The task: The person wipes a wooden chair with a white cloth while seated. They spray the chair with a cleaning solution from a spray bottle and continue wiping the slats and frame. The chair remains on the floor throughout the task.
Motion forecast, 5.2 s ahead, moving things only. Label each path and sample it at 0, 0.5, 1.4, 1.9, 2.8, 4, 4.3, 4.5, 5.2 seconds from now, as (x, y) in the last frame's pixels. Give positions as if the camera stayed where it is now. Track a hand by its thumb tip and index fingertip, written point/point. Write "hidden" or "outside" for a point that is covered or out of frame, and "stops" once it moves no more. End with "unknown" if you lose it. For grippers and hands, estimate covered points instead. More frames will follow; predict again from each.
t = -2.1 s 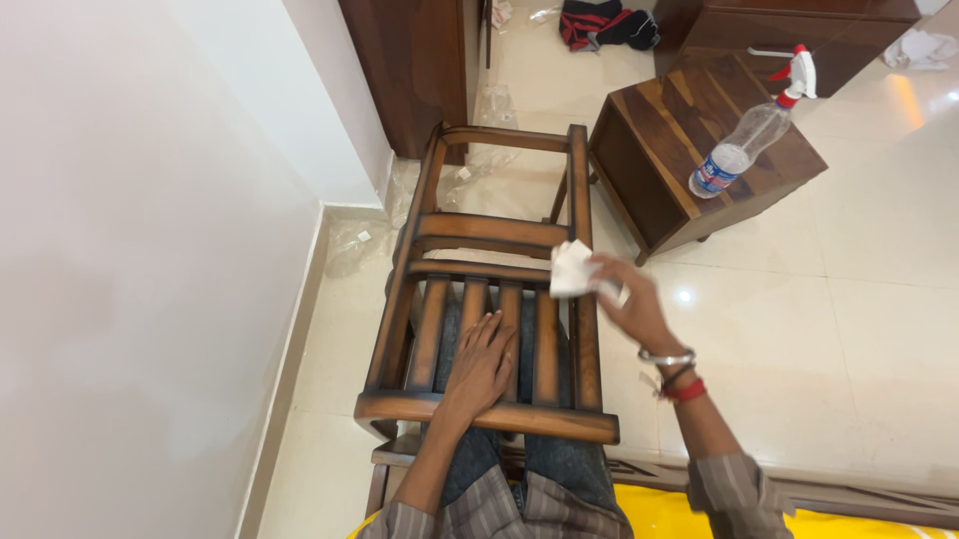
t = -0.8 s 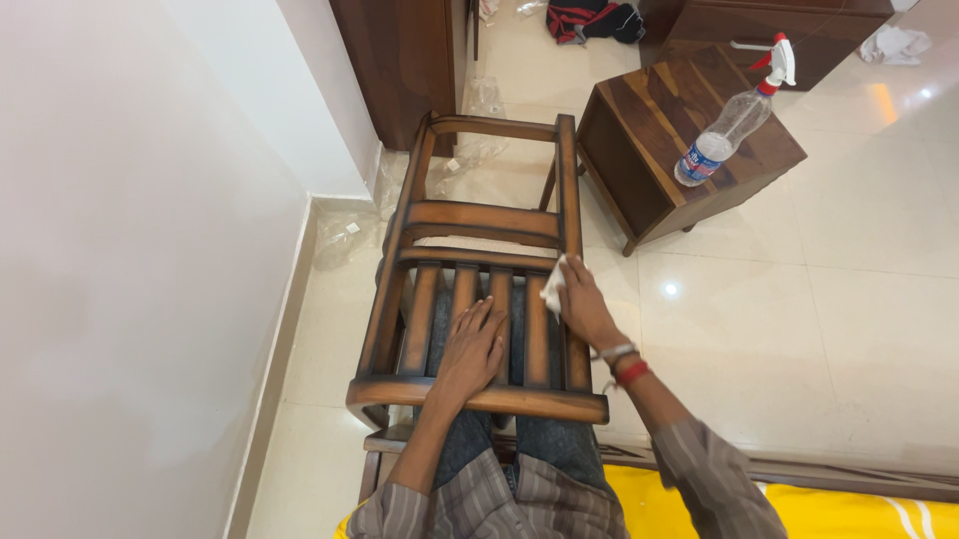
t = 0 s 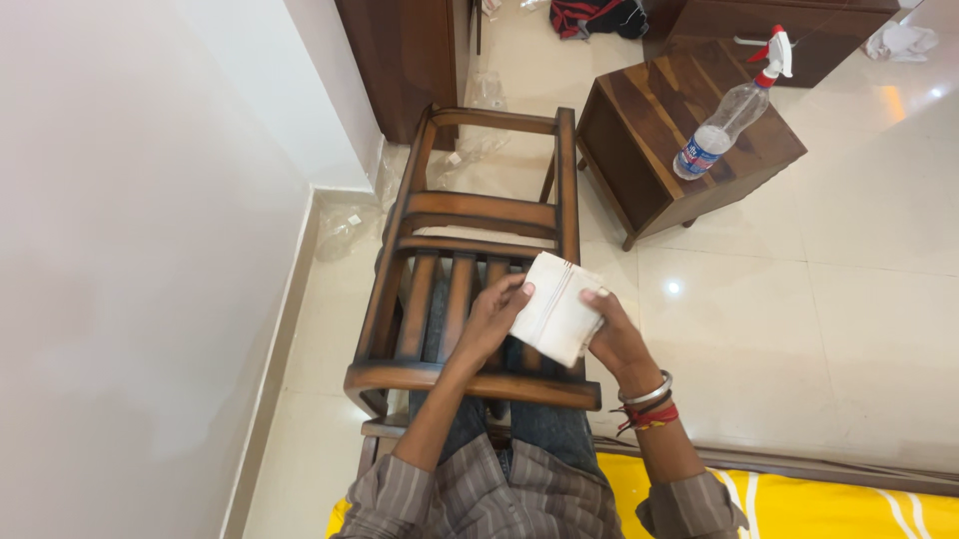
white cloth: (557, 307) (551, 315) (566, 289) (591, 229) (571, 210) (545, 237) (568, 220) (509, 207) (556, 203)
left hand: (532, 288)/(537, 278) (511, 295)/(532, 299) (486, 332)/(466, 294) (477, 321)/(458, 285) (467, 282)/(444, 253) (467, 285)/(444, 253) (467, 282)/(443, 251) (467, 281)/(439, 248) (420, 256)/(397, 235)
right hand: (579, 298)/(565, 283) (587, 325)/(567, 308) (579, 319)/(560, 282) (597, 254)/(583, 216) (568, 238)/(560, 205) (563, 262)/(537, 231) (565, 247)/(560, 208) (507, 237)/(499, 197) (553, 229)/(547, 194)

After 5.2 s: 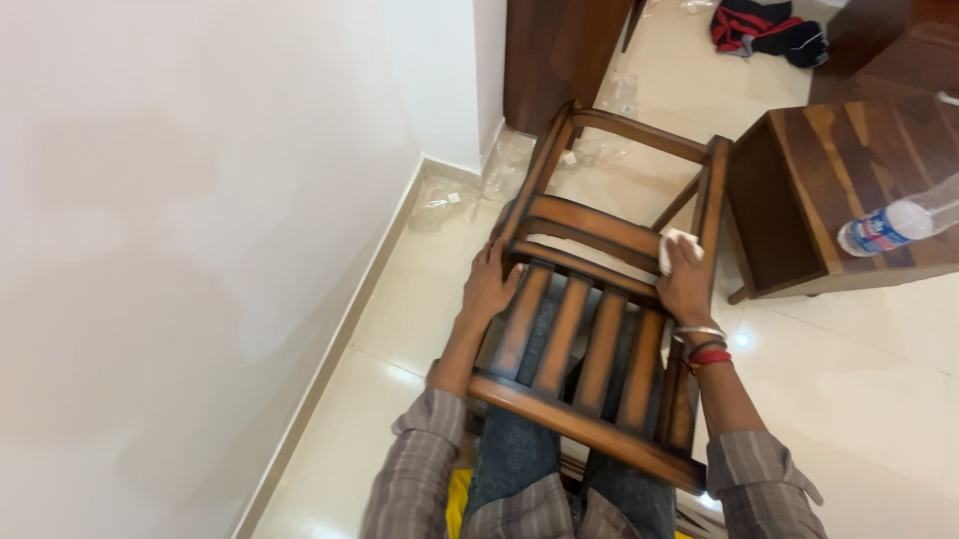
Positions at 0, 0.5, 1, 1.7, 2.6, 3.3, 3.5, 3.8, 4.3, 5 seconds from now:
white cloth: (676, 249) (556, 214) (578, 217) (526, 197) hidden (514, 293) (529, 263) (532, 261) (502, 343) (506, 319)
left hand: (517, 267)/(498, 238) (506, 266)/(505, 238) (503, 267)/(507, 240) (501, 262)/(503, 238) (496, 325)/(472, 285) (495, 323)/(488, 295) (493, 324)/(494, 308) (492, 324)/(492, 308) (483, 320)/(483, 301) (475, 319)/(476, 297)
right hand: (663, 275)/(669, 237) (556, 239)/(545, 208) (564, 234)/(570, 213) (521, 217)/(510, 208) (488, 308)/(478, 301) (528, 312)/(510, 288) (544, 284)/(530, 260) (547, 280)/(534, 259) (523, 361)/(499, 352) (537, 334)/(502, 319)

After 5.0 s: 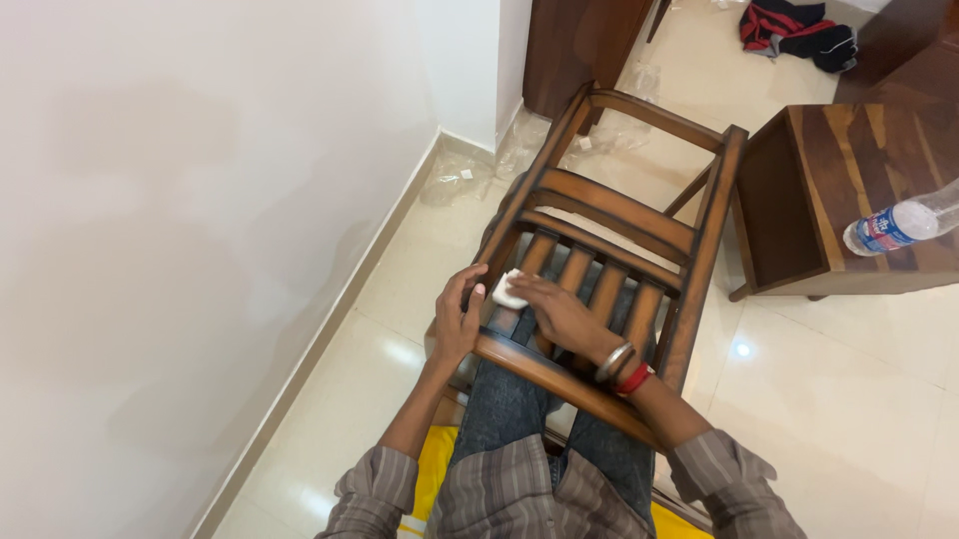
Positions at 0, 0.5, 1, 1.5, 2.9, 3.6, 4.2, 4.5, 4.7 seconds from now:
white cloth: (509, 290) (499, 311) (516, 316) (512, 295) (501, 340) (572, 375) (598, 397) (519, 365) (523, 371)
left hand: (479, 287)/(482, 267) (478, 289)/(473, 261) (477, 286)/(474, 261) (473, 283)/(472, 261) (440, 272)/(448, 252) (503, 298)/(513, 280) (492, 290)/(498, 277) (503, 300)/(507, 285) (493, 299)/(504, 282)
right hand: (538, 308)/(506, 291) (524, 336)/(489, 323) (532, 345)/(504, 331) (532, 320)/(494, 306) (517, 360)/(484, 352) (574, 404)/(557, 371) (592, 421)/(583, 392) (523, 392)/(511, 360) (522, 397)/(505, 363)

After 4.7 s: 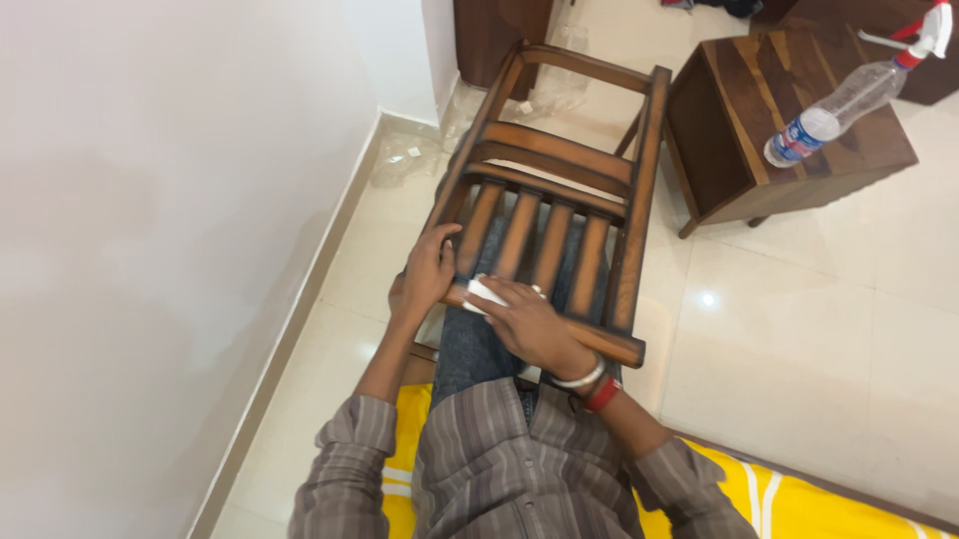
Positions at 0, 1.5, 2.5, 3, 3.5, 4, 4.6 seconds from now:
white cloth: (485, 296) (614, 255) (624, 212) (617, 216) (630, 167) (623, 190) (543, 158)
left hand: (448, 241)/(456, 224) (544, 302)/(528, 255) (569, 308)/(563, 267) (568, 307)/(561, 266) (568, 303)/(556, 254) (503, 214)/(480, 177) (503, 213)/(485, 175)
right hand: (490, 321)/(468, 293) (614, 270)/(608, 249) (626, 217)/(635, 195) (627, 223)/(621, 209) (639, 169)/(630, 159) (631, 201)/(626, 180) (547, 166)/(528, 149)

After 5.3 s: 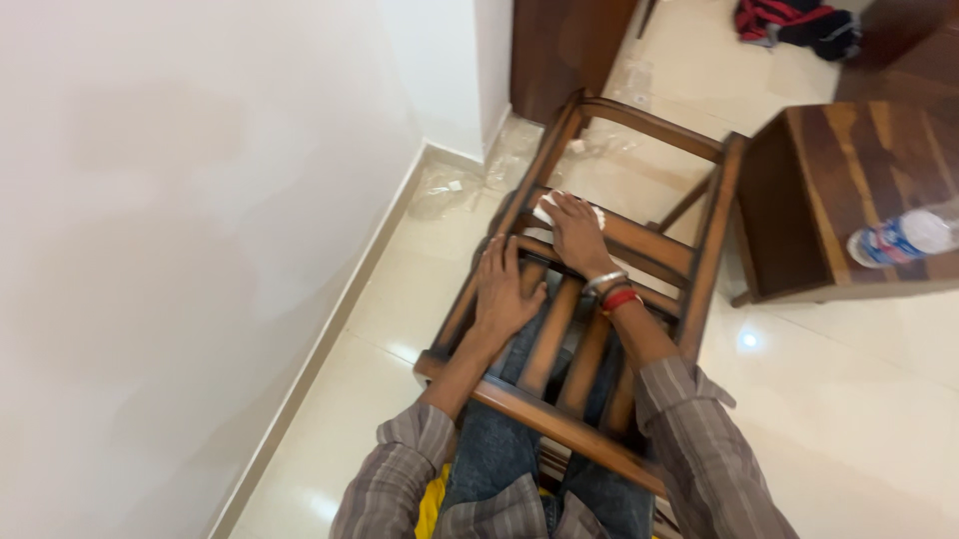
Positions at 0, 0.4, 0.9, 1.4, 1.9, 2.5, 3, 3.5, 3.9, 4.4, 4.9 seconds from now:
white cloth: (557, 211) (530, 198) (623, 229) (619, 225) (533, 196) (690, 257) (530, 208) (523, 245) (655, 292) (580, 264) (509, 245)
left hand: (542, 285)/(511, 238) (540, 288)/(511, 244) (545, 286)/(514, 242) (544, 289)/(515, 245) (545, 286)/(511, 241) (547, 290)/(515, 246) (546, 291)/(513, 245) (531, 285)/(496, 251) (529, 297)/(498, 259) (529, 297)/(491, 262) (529, 300)/(489, 256)
right hand: (557, 223)/(544, 202) (526, 200)/(517, 194) (625, 234)/(615, 217) (615, 233)/(615, 208) (525, 206)/(522, 193) (694, 269)/(692, 244) (530, 216)/(514, 205) (538, 259)/(515, 244) (665, 309)/(651, 288) (590, 280)/(575, 257) (519, 259)/(501, 246)

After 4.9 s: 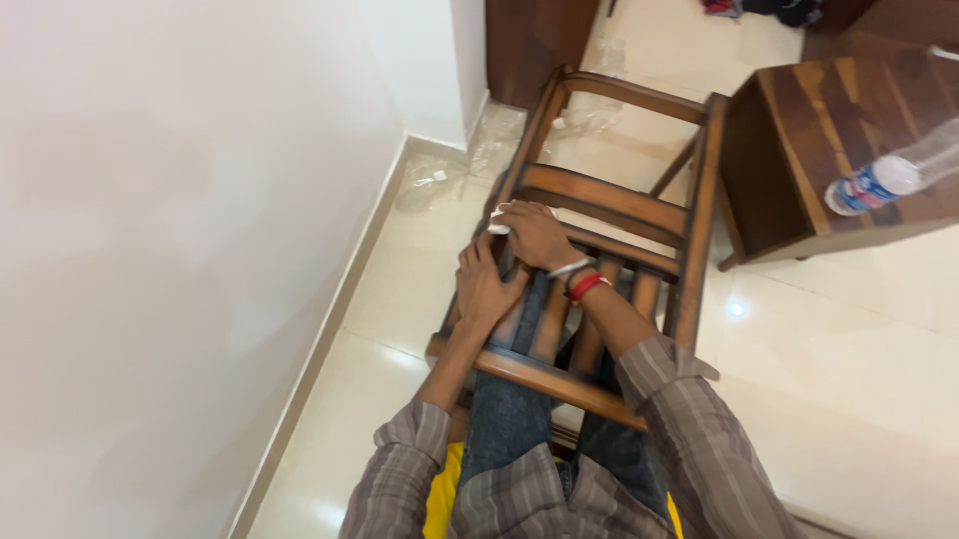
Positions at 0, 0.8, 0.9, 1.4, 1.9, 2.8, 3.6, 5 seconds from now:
white cloth: (502, 220) (688, 226) (686, 217) (680, 276) (683, 247) (488, 213) (642, 263) (683, 273)
right hand: (513, 233)/(494, 222) (693, 241)/(688, 217) (693, 228)/(687, 205) (685, 295)/(679, 268) (690, 265)/(685, 241) (498, 219)/(488, 209) (655, 274)/(643, 257) (685, 285)/(679, 272)

